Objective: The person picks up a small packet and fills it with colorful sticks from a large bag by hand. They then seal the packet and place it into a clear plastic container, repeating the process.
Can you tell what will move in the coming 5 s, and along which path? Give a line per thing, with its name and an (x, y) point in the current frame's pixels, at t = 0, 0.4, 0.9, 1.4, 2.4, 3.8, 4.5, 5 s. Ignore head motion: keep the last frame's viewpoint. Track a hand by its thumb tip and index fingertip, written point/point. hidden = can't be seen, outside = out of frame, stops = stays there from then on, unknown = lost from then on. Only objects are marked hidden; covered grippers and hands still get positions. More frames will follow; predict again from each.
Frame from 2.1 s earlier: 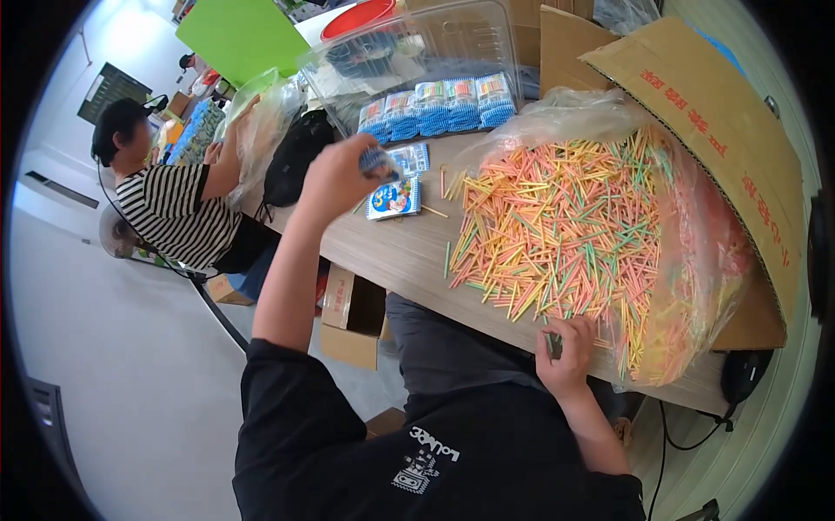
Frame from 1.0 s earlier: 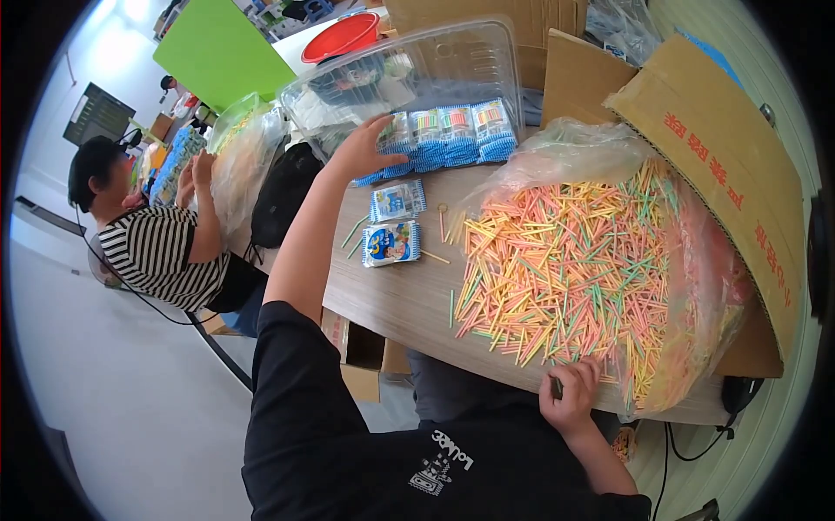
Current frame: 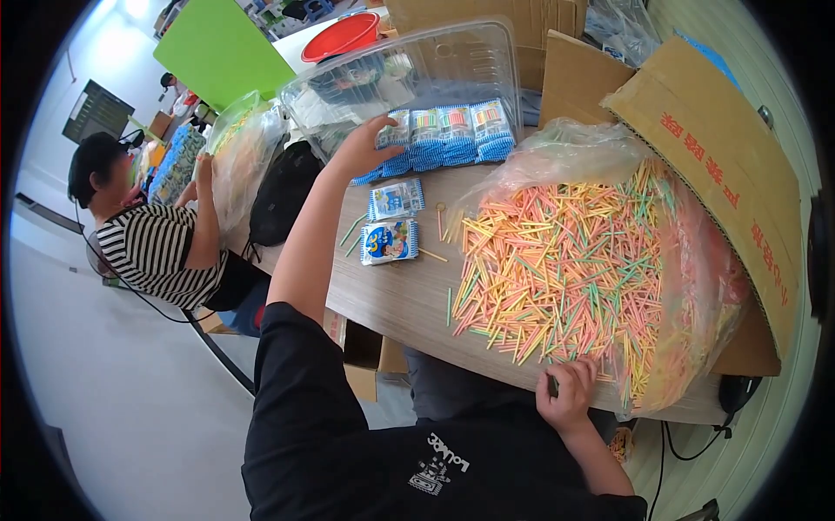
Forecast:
small blue printed packet: (389, 240) (395, 237) (395, 237) (401, 235) (395, 237) (556, 381) (564, 394) (550, 408)
left hand: (400, 154)/(396, 131) (389, 268)/(386, 241) (383, 263)/(387, 244) (394, 259)/(399, 243) (388, 245)/(383, 244) (558, 377)/(563, 371) (563, 422)/(589, 386) (556, 417)/(569, 394)
right hand: (546, 374)/(552, 369) (546, 375)/(552, 371) (549, 377)/(555, 370) (554, 377)/(562, 370) (555, 377)/(562, 371) (578, 385)/(605, 349) (580, 414)/(584, 407) (546, 436)/(557, 430)

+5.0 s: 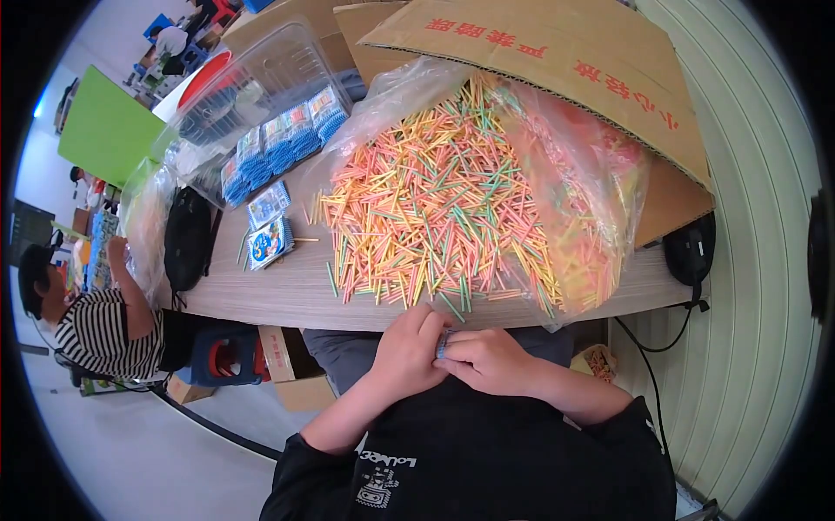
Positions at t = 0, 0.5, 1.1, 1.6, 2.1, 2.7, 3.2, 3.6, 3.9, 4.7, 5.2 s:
small blue printed packet: (444, 345) (441, 344) (438, 335) (411, 302) (409, 299) (414, 295) (426, 291) (431, 290) (428, 288) (474, 248) (454, 229)
bunch of colorful sticks: hidden hidden hidden hidden hidden hidden hidden hidden (527, 176) (490, 195) (478, 208)
left hand: (450, 352)/(446, 323) (443, 356)/(438, 329) (433, 333)/(425, 323) (412, 303)/(397, 297) (413, 297)/(395, 288) (419, 295)/(404, 286) (431, 287)/(420, 281) (429, 288)/(421, 279) (430, 287)/(421, 277) (489, 257)/(474, 246) (484, 239)/(476, 224)
right hand: (441, 373)/(454, 365) (439, 370)/(446, 363) (429, 359)/(434, 350) (461, 268)/(461, 235) (481, 189)/(494, 168) (474, 198)/(493, 161) (513, 139)/(518, 136) (511, 179)/(532, 154) (509, 193)/(523, 171) (475, 153)/(477, 167) (465, 168)/(462, 184)

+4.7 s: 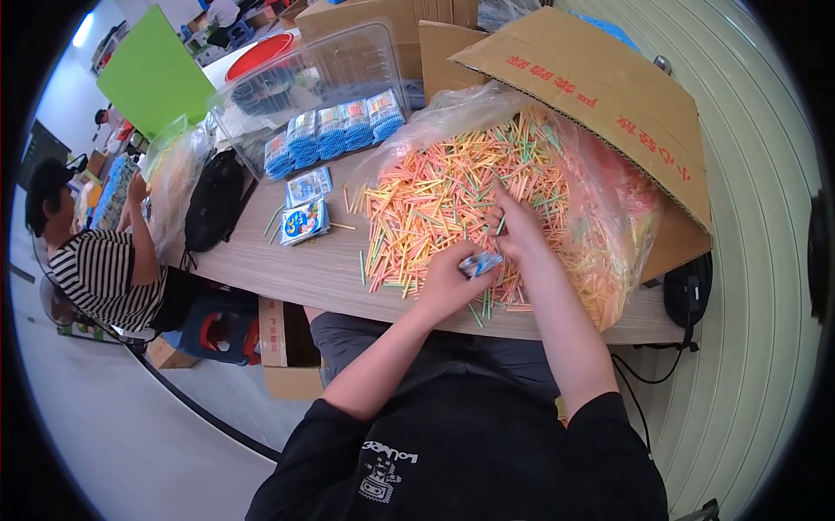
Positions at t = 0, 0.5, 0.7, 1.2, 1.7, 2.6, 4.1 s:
small blue printed packet: (479, 264) (465, 245) (458, 264) (436, 303) (468, 294) (491, 258) (473, 256)
bunch of colorful sticks: (501, 221) (488, 230) (507, 223) (504, 236) (534, 220) (516, 235) (527, 239)
left hand: (491, 275)/(480, 263) (489, 259)/(484, 244) (477, 272)/(471, 257) (444, 301)/(438, 288) (477, 297)/(472, 282) (515, 256)/(508, 252) (486, 250)/(483, 244)
right hand: (494, 182)/(493, 195) (484, 193)/(478, 207) (487, 198)/(484, 215) (489, 240)/(501, 231) (521, 186)/(518, 206) (528, 187)/(518, 217) (495, 213)/(499, 218)

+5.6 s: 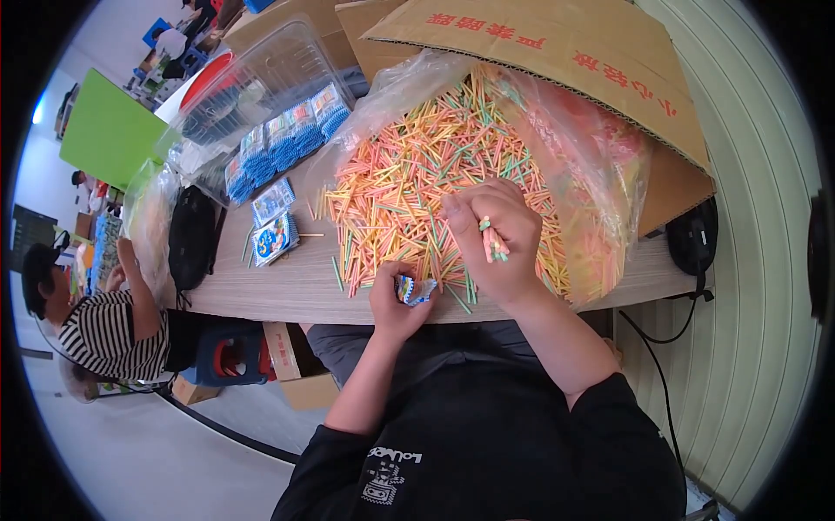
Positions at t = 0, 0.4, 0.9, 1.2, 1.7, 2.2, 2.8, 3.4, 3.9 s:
small blue printed packet: (415, 290) (424, 282) (428, 277) (429, 274) (410, 271) (430, 291) (427, 284) (406, 276) (224, 182)
bunch of colorful sticks: (493, 241) (507, 228) (461, 255) (443, 255) (414, 271) hidden hidden hidden hidden
left hand: (432, 288)/(408, 269) (441, 279)/(416, 260) (440, 276)/(416, 253) (445, 276)/(422, 250) (440, 271)/(407, 255) (434, 300)/(430, 273) (428, 290)/(432, 272) (397, 274)/(394, 267) (221, 187)/(219, 186)
right hand: (450, 201)/(456, 216) (464, 186)/(469, 202) (434, 232)/(410, 218) (421, 233)/(396, 249) (406, 285)/(407, 237) (442, 286)/(439, 253) (445, 284)/(442, 243) (406, 288)/(400, 238) (482, 269)/(493, 233)

